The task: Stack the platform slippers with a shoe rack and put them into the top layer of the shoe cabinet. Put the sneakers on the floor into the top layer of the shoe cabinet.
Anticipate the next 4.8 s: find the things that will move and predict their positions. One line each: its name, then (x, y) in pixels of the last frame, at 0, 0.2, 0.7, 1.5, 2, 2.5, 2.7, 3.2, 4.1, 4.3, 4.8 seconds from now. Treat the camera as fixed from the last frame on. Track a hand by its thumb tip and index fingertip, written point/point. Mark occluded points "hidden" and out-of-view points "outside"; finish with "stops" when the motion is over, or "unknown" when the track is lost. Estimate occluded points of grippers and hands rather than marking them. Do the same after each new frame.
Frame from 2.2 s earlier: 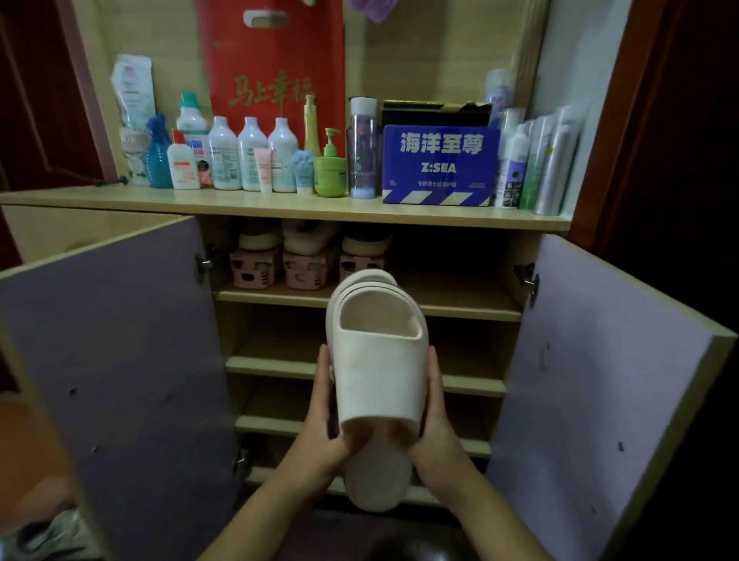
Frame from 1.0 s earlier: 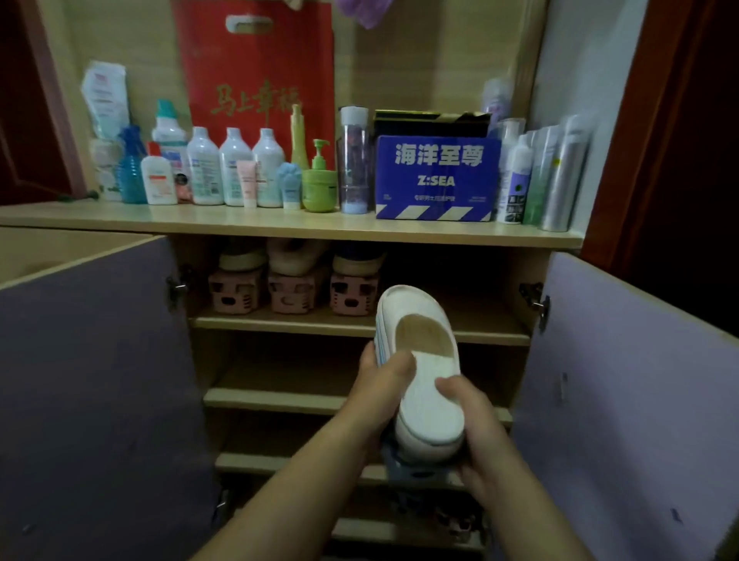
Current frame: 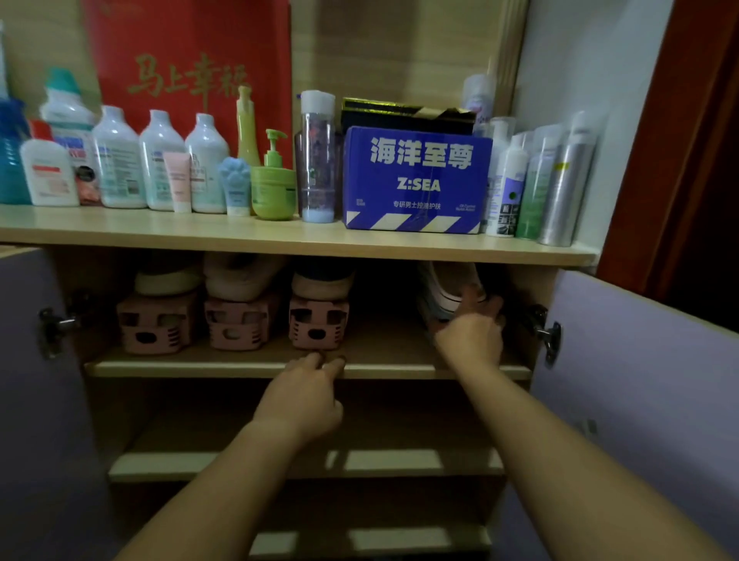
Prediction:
white platform slippers stacked on a blue shoe rack: (450, 298) (460, 297) (460, 298) (534, 326) hidden hidden hidden hidden hidden hidden hidden
left hand: (339, 398)/(343, 349) (342, 396)/(345, 344) (342, 401)/(344, 346) outside unknown
right hand: (435, 323)/(467, 288) (447, 314)/(476, 283) (463, 301)/(464, 281) outside unknown

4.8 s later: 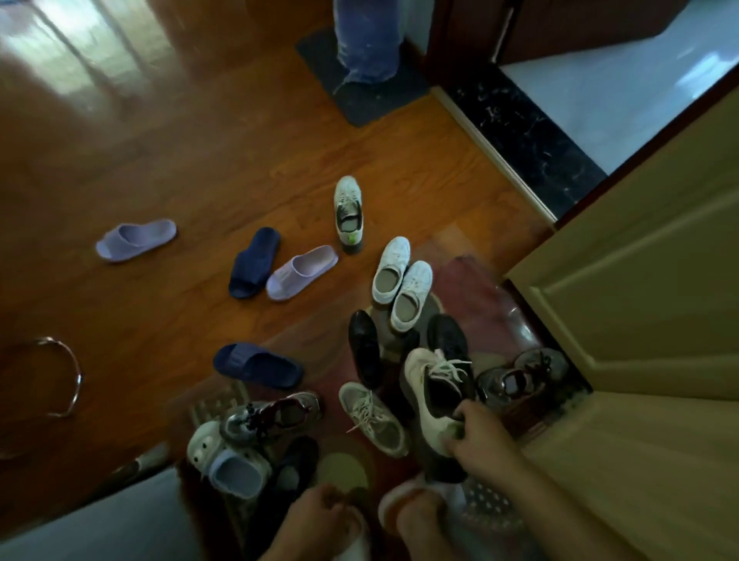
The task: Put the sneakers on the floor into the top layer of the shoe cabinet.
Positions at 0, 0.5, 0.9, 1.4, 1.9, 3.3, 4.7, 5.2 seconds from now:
white and black sneaker with green heel tab: (436, 396) (472, 321) (455, 261) (452, 264) (458, 303) hidden outside outside
white and black sneaker with green heel tab: (349, 213) (349, 213) (349, 213) (351, 209) (415, 220) hidden outside outside
left hand: (345, 499)/(352, 498) (375, 309)/(376, 317) (356, 228)/(351, 223) (353, 225)/(349, 227) (396, 229)/(389, 223) unknown
right hand: (446, 441)/(450, 423) (459, 340)/(476, 331) (439, 287)/(446, 278) (430, 279)/(434, 271) (443, 321)/(461, 319) unknown

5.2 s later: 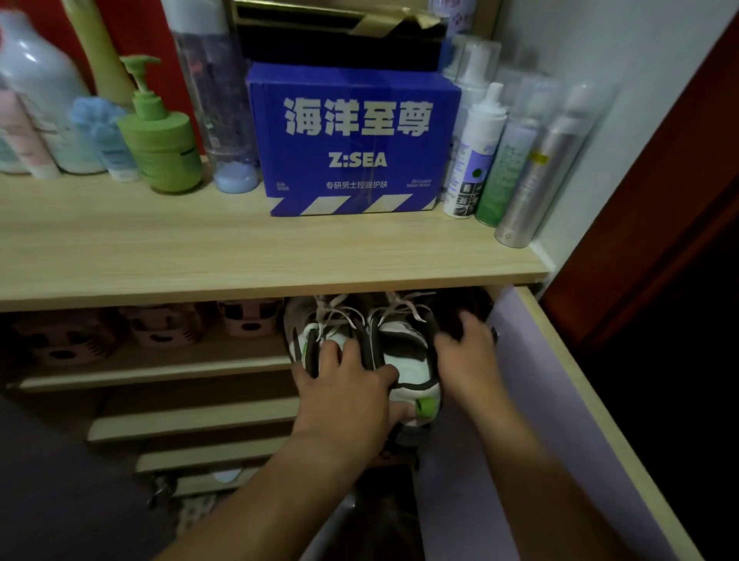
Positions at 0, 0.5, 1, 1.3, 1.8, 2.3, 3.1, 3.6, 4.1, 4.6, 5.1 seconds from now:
white platform slippers stacked on a blue shoe rack: hidden hidden hidden hidden hidden hidden (438, 296) (374, 304) (307, 313) (313, 316) (313, 316)
white and black sneaker with green heel tab: (404, 353) (405, 350) (387, 347) (378, 349) (379, 341) (372, 323) (469, 426) (469, 414) (462, 401) (440, 316) (441, 312)
white and black sneaker with green heel tab: (329, 347) (330, 340) (312, 337) (312, 363) (303, 356) (303, 343) (399, 461) (395, 440) (379, 404) (376, 329) (382, 316)
left hand: (414, 401)/(391, 365) (418, 390)/(388, 360) (398, 391)/(371, 358) (298, 356)/(302, 342) (236, 345)/(222, 355) (237, 350)/(249, 323) (430, 335)/(427, 318) unknown

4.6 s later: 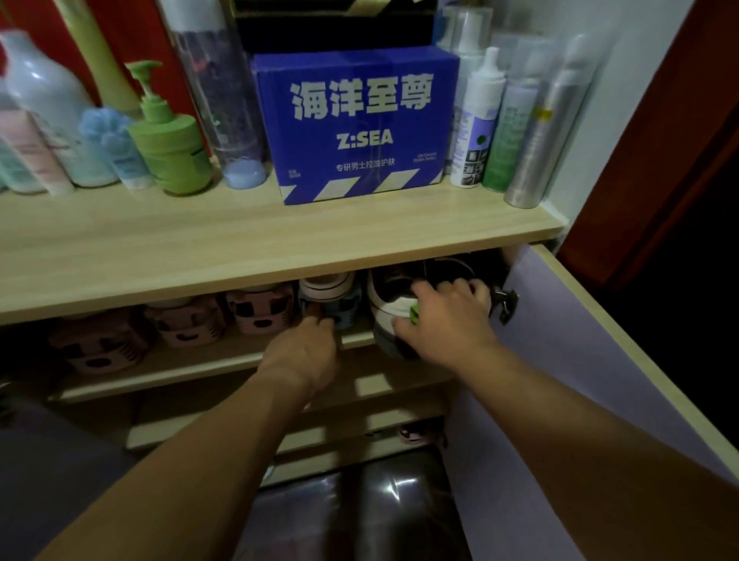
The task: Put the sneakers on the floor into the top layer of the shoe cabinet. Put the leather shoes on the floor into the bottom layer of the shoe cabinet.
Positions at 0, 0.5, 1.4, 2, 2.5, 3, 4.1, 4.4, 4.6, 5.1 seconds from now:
white and black sneaker with green heel tab: (398, 303) (402, 291) (405, 283) (405, 283) (405, 283) hidden hidden hidden hidden hidden
left hand: (329, 348)/(329, 316) (329, 329)/(322, 317) (275, 345)/(266, 350) (280, 351)/(263, 328) (277, 471)/(265, 446) outside outside outside outside outside
right hand: (398, 319)/(415, 297) (401, 320)/(460, 288) (321, 308)/(366, 275) (375, 319)/(386, 306) (320, 386)/(317, 372) outside outside outside outside outside

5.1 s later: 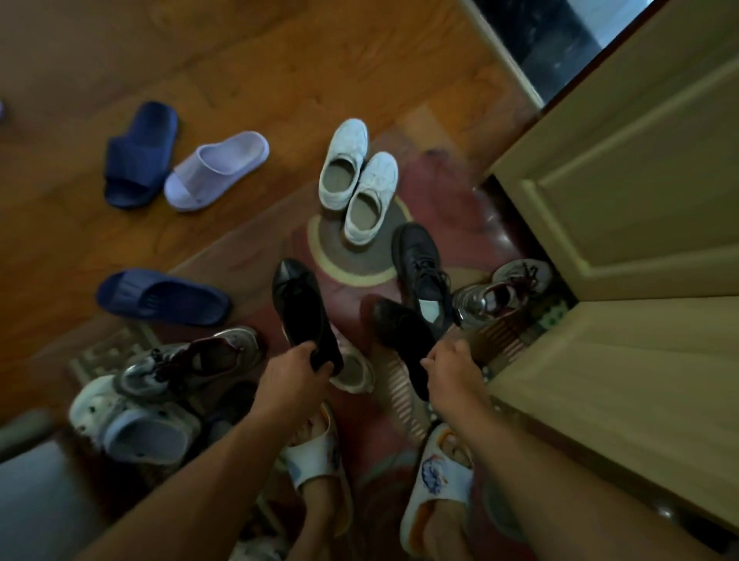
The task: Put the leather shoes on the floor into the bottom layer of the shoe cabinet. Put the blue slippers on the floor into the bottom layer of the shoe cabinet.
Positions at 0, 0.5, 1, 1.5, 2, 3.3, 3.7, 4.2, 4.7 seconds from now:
black heeled leather shoe: (305, 315) (405, 529) (488, 527) (516, 481) (543, 432) hidden hidden hidden hidden
black heeled leather shoe: (404, 338) (483, 560) (593, 555) (589, 490) (595, 473) hidden hidden hidden hidden
dark blue slipper: (163, 298) (163, 298) (163, 298) (163, 298) (163, 298) (163, 298) (163, 298) (165, 297) (124, 308)
left hand: (330, 356)/(320, 359) outside outside outside/(539, 543) (551, 492)/(554, 489) outside (194, 551)/(191, 533) (151, 325)/(145, 325) (111, 332)/(80, 323)
right hand: (426, 350)/(432, 356) outside outside (621, 540)/(628, 520) (622, 502)/(626, 491) outside (315, 518)/(311, 484) (286, 332)/(285, 325) (298, 306)/(296, 291)

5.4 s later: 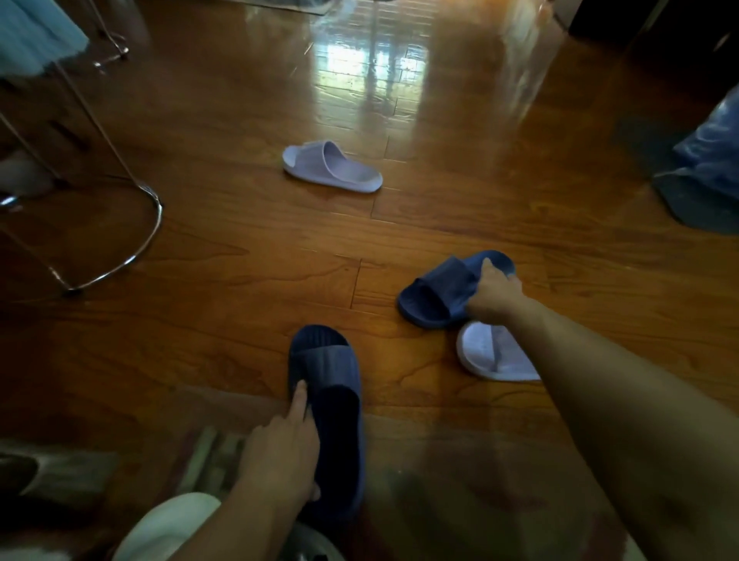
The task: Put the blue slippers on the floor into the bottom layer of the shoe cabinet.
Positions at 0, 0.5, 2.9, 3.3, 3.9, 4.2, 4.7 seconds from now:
dark blue slipper: (454, 289) (445, 350) hidden hidden hidden hidden hidden
right hand: (472, 301)/(486, 263) (439, 339)/(455, 344) unknown

